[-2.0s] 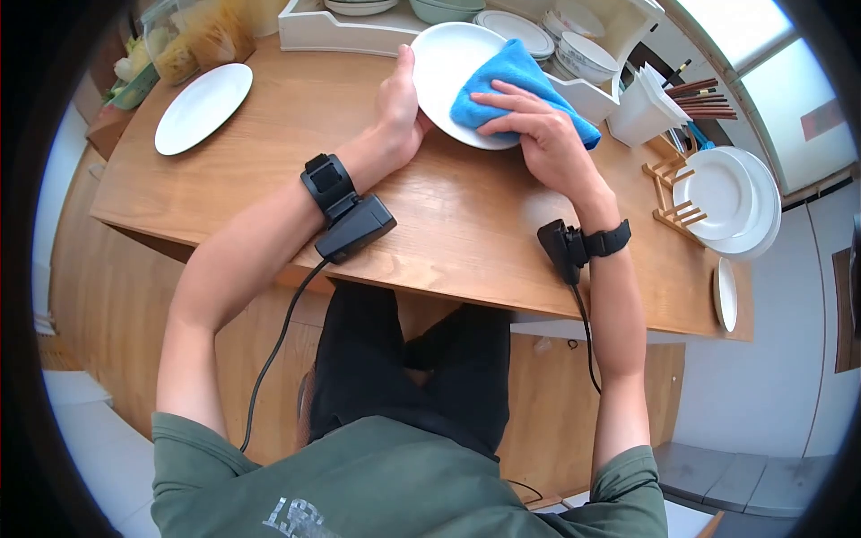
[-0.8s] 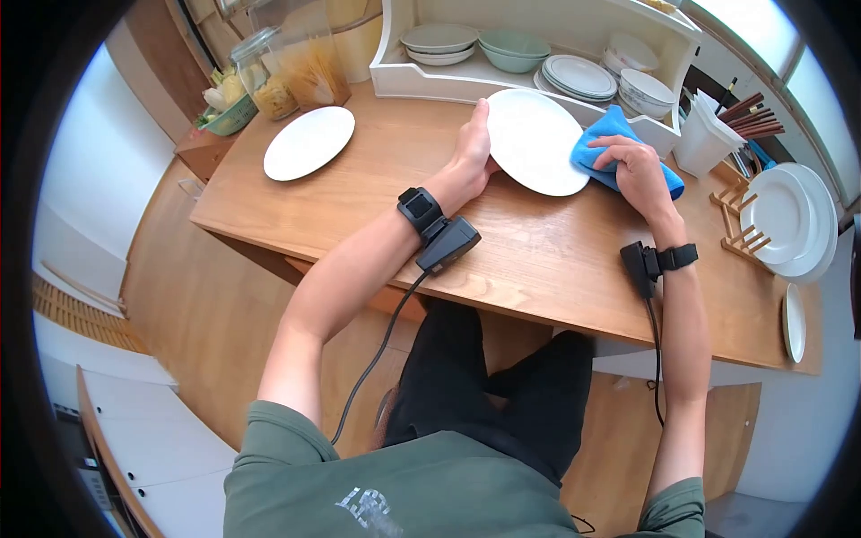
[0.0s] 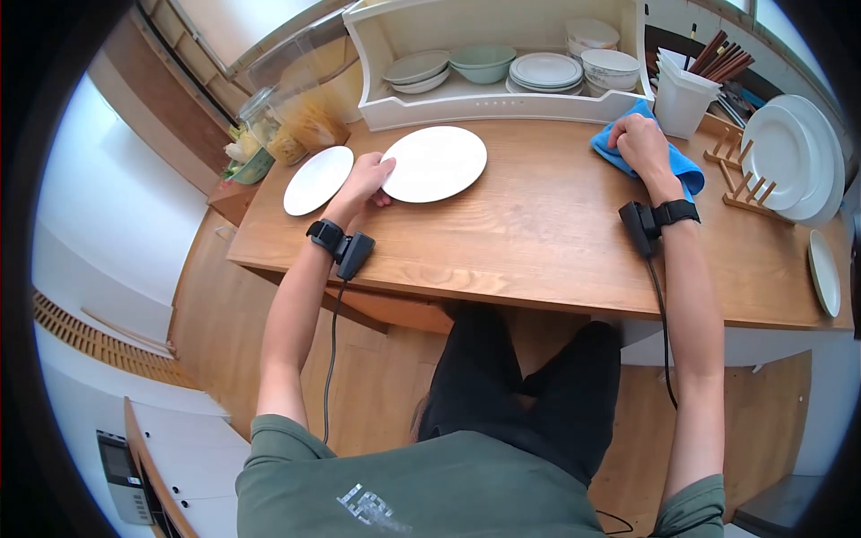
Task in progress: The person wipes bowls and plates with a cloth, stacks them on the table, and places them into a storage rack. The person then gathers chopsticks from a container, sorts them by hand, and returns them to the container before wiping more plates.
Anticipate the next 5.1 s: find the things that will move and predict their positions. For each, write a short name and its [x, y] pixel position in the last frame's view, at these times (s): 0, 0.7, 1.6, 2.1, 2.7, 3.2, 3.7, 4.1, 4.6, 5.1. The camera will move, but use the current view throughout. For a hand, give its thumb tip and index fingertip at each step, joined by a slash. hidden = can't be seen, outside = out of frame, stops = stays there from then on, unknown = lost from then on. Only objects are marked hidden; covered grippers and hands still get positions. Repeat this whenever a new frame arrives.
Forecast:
small plain white plate: [433, 164] [420, 158] [372, 153] [381, 150] [378, 158] stops
blue cloth: [643, 148] [641, 148] [643, 147] [666, 162] [664, 167] [680, 174] [681, 184] stops
medium white rimmed plate: [778, 157] [778, 157] [778, 157] [778, 157] [778, 157] [778, 157] [778, 157] [777, 159] [779, 153] [792, 114]
left hand: [394, 160]/[395, 172] [432, 194]/[429, 169] [380, 179]/[378, 159] [380, 182]/[386, 160] [478, 105]/[500, 105] [466, 115]/[485, 113] [463, 114]/[484, 113] [462, 114]/[482, 116] [463, 116]/[483, 118] [465, 114]/[493, 122]
right hand: [622, 138]/[615, 142] [624, 138]/[613, 140] [624, 140]/[615, 143] [616, 139]/[609, 139] [635, 146]/[624, 144] [686, 176]/[667, 168] [746, 116]/[741, 106] [793, 148]/[809, 149] [797, 142]/[809, 138] unknown

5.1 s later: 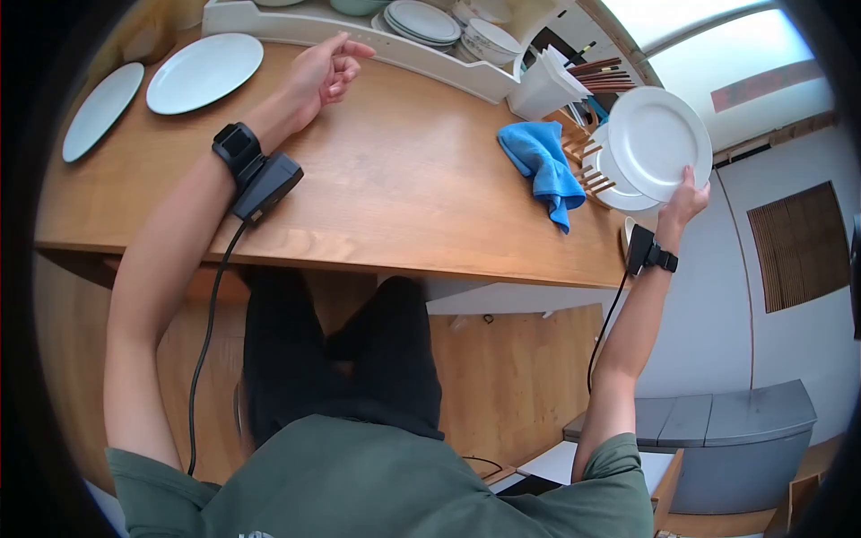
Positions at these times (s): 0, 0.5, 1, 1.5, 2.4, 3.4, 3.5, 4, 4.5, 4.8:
blue cloth: [543, 165] [543, 165] [543, 165] [509, 112] [452, 101] [452, 83] [440, 79] [445, 103] [443, 83] [415, 88]
medium white rimmed plate: [659, 143] [412, 93] [399, 82] [394, 81] [401, 112] [409, 116] [405, 113] [392, 99] [403, 109] [400, 112]
left hand: [348, 35]/[370, 54] [363, 25]/[386, 51] [356, 39]/[369, 57] [350, 33]/[364, 56] [361, 41]/[380, 71] [374, 41]/[393, 72] [367, 38]/[390, 67] [350, 39]/[369, 61] [369, 41]/[384, 69] [363, 39]/[380, 68]
right hand: [688, 164]/[693, 163] [463, 75]/[463, 66] [524, 102]/[529, 99] [512, 78]/[521, 70] [408, 76]/[424, 47] [421, 85]/[402, 49] [411, 97]/[383, 55] [478, 139]/[427, 141] [436, 88]/[409, 68] [413, 129]/[383, 117]

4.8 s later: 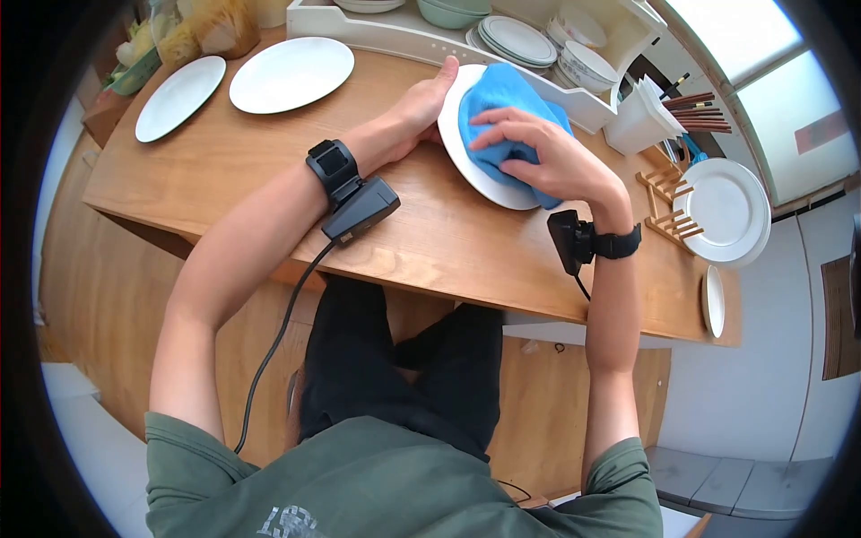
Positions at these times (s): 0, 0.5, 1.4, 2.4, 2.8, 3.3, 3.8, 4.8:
blue cloth: [514, 124] [519, 114] [507, 131] [532, 119] [547, 143] [616, 177] [631, 186] [631, 185]
medium white rimmed plate: [495, 137] [498, 141] [492, 144] [501, 139] [495, 140] [482, 134] [476, 133] [286, 60]
left hand: [457, 59]/[476, 90] [466, 64]/[482, 94] [457, 58]/[482, 93] [467, 63]/[484, 93] [469, 73]/[482, 94] [449, 92]/[441, 113] [442, 93]/[434, 117] [223, 73]/[235, 81]
right hand: [509, 163]/[479, 147] [493, 127]/[476, 112] [492, 165]/[458, 139] [491, 131]/[479, 91] [559, 174]/[523, 170] [614, 176]/[593, 165] [610, 167]/[606, 163] [606, 163]/[605, 157]

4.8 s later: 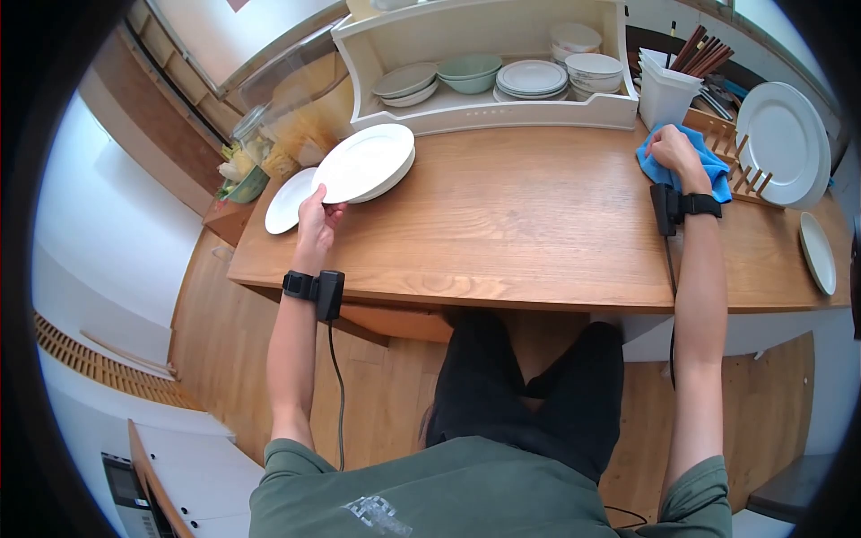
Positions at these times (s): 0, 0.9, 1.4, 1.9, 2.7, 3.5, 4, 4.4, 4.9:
large white rimmed plate: [779, 143] [779, 143] [779, 143] [779, 143] [781, 142] [785, 144] [779, 136] [793, 119] [787, 61]
left hand: [321, 182]/[332, 185] [323, 186]/[335, 205] [380, 176]/[385, 213] [511, 124]/[527, 150] [500, 134]/[518, 153] stops
right hand: [651, 151]/[650, 146] [652, 150]/[650, 145] [652, 149]/[648, 145] [674, 187]/[656, 181] [817, 135]/[822, 132] [801, 141]/[816, 133] [800, 132]/[809, 119] unknown

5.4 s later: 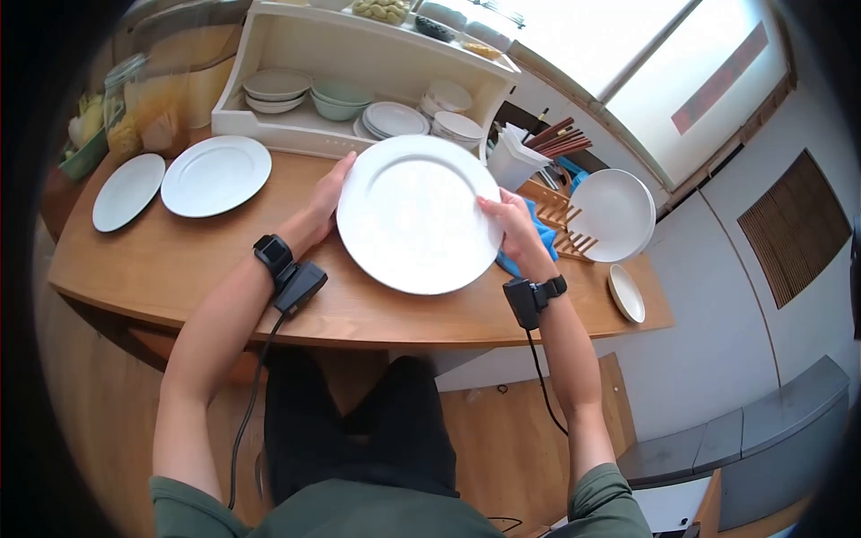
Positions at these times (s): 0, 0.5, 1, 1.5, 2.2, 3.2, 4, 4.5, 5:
blue cloth: [535, 237] [535, 237] [520, 230] [407, 230] [400, 214] [409, 201] [424, 185] [437, 208] [433, 244]
large white rimmed plate: [420, 214] [400, 234] [403, 226] [392, 233] [392, 228] [394, 226] [395, 227] [397, 227] [395, 220]
left hand: [349, 152]/[375, 167] [357, 175]/[369, 183] [353, 169]/[366, 178] [339, 154]/[364, 171] [322, 146]/[363, 173] [335, 157]/[357, 175] stops
right hand: [478, 196]/[473, 189] [482, 211]/[481, 211] [520, 230]/[526, 222] [368, 259]/[352, 229] [345, 216]/[341, 191] [364, 212]/[362, 184] [388, 175]/[379, 158] [391, 189]/[393, 166] [418, 299]/[384, 277]

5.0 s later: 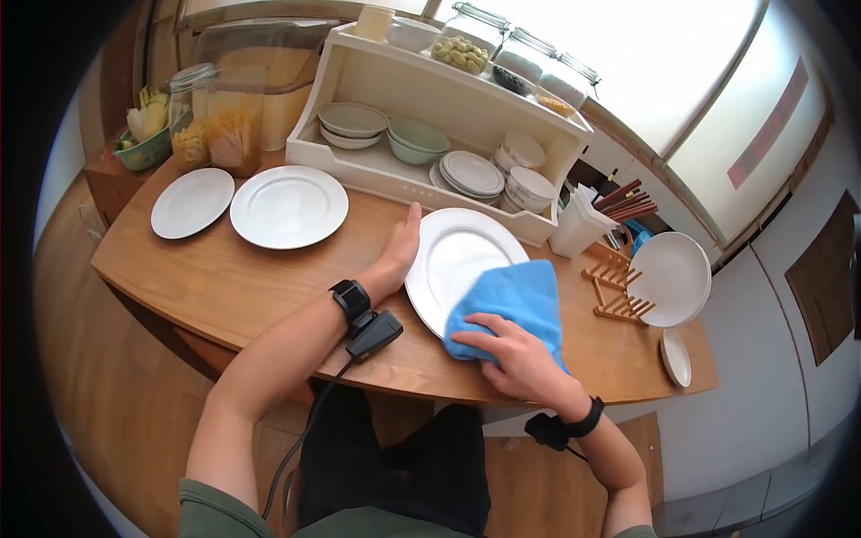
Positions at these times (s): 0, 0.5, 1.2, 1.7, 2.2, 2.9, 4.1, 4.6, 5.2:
blue cloth: [514, 312] [525, 277] [543, 313] [492, 268] [506, 248] [487, 275] [578, 295] stops
large white rimmed plate: [468, 276] [472, 280] [471, 278] [464, 278] [469, 279] [463, 277] [441, 268] [441, 271] [448, 275]
left hand: [415, 201]/[440, 228] [420, 209]/[434, 228] [422, 210]/[438, 226] [414, 207]/[429, 232] [416, 206]/[432, 230] [410, 198]/[430, 229] [403, 234]/[383, 232] [406, 238]/[383, 239] [414, 242]/[393, 243]
right hand: [489, 360]/[460, 336] [486, 252]/[484, 232] [521, 326]/[500, 301] [444, 260]/[435, 229] [468, 237]/[455, 213] [434, 263]/[422, 235] [562, 279]/[556, 264] [568, 279]/[561, 262] [569, 278]/[564, 262]

